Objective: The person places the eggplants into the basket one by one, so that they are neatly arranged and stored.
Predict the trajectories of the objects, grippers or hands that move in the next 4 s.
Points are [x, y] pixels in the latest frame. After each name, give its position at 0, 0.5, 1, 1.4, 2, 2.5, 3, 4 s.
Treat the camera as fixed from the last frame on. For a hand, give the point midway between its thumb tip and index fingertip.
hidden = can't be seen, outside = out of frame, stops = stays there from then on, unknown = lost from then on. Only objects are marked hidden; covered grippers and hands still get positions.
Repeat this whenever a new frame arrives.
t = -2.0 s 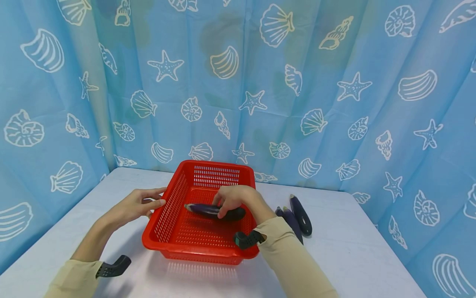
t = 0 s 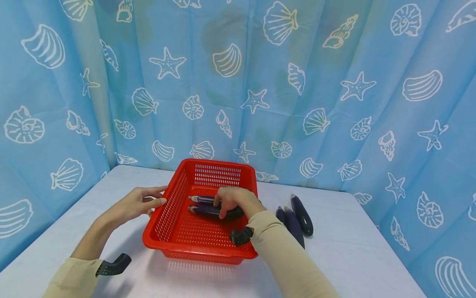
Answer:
right hand: [222, 209] [222, 210] [226, 208] [228, 205] [231, 196] [241, 191] [249, 193] [266, 205]

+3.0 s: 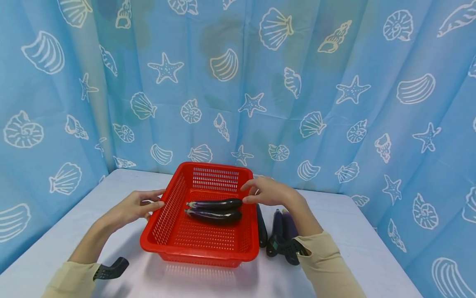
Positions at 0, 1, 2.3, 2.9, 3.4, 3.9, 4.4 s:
right hand: [246, 196] [263, 207] [283, 214] [291, 210] [295, 209] [297, 210] [300, 211]

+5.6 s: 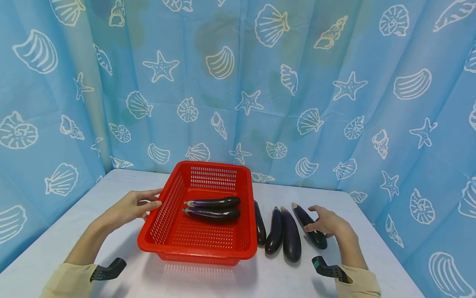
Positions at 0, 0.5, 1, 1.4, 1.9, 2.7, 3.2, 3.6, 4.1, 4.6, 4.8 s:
purple eggplant with pale green stem: [309, 226] [310, 226] [310, 225] [310, 225] [311, 226] [311, 219] [308, 215] [301, 214] [296, 211] [290, 207] [285, 205]
right hand: [309, 217] [308, 219] [308, 219] [308, 219] [309, 219] [309, 213] [305, 209] [300, 209] [295, 206] [290, 203] [286, 201]

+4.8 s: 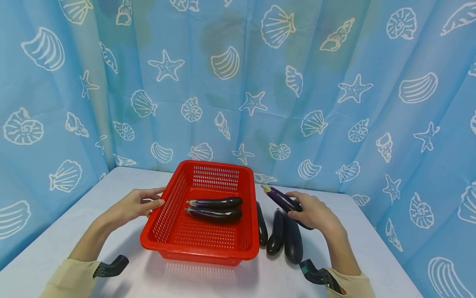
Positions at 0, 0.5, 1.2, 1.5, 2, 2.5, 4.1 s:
purple eggplant with pale green stem: [288, 207] [276, 196] [262, 189] [255, 189] [241, 188] [228, 194] [214, 214]
right hand: [289, 202] [279, 195] [265, 188] [258, 188] [244, 189] [233, 193] [218, 211]

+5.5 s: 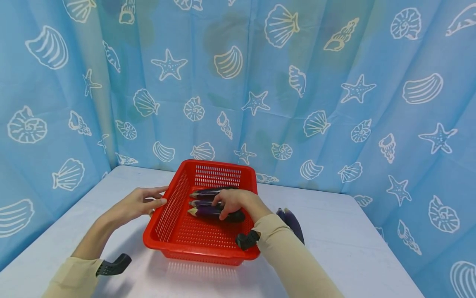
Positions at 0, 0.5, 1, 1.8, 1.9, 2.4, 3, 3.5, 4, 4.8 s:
right hand: [221, 210] [221, 210] [227, 210] [230, 206] [230, 204] [233, 198] [239, 195] [248, 195] [256, 198] [266, 207]

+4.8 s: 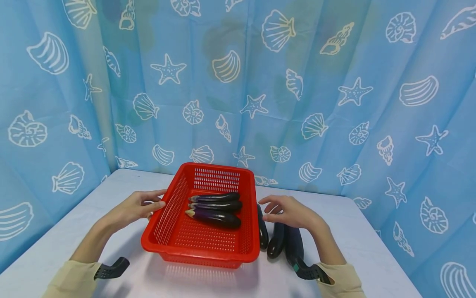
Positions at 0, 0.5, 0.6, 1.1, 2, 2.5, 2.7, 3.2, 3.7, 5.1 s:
thick dark purple eggplant: [294, 239] [294, 239] [294, 239] [294, 239] [294, 239] [299, 240] [300, 239] [303, 238] [307, 238] [307, 234]
right hand: [264, 209] [268, 213] [270, 213] [276, 215] [288, 223] [294, 224] [297, 225] [301, 229] [304, 230] [303, 223]

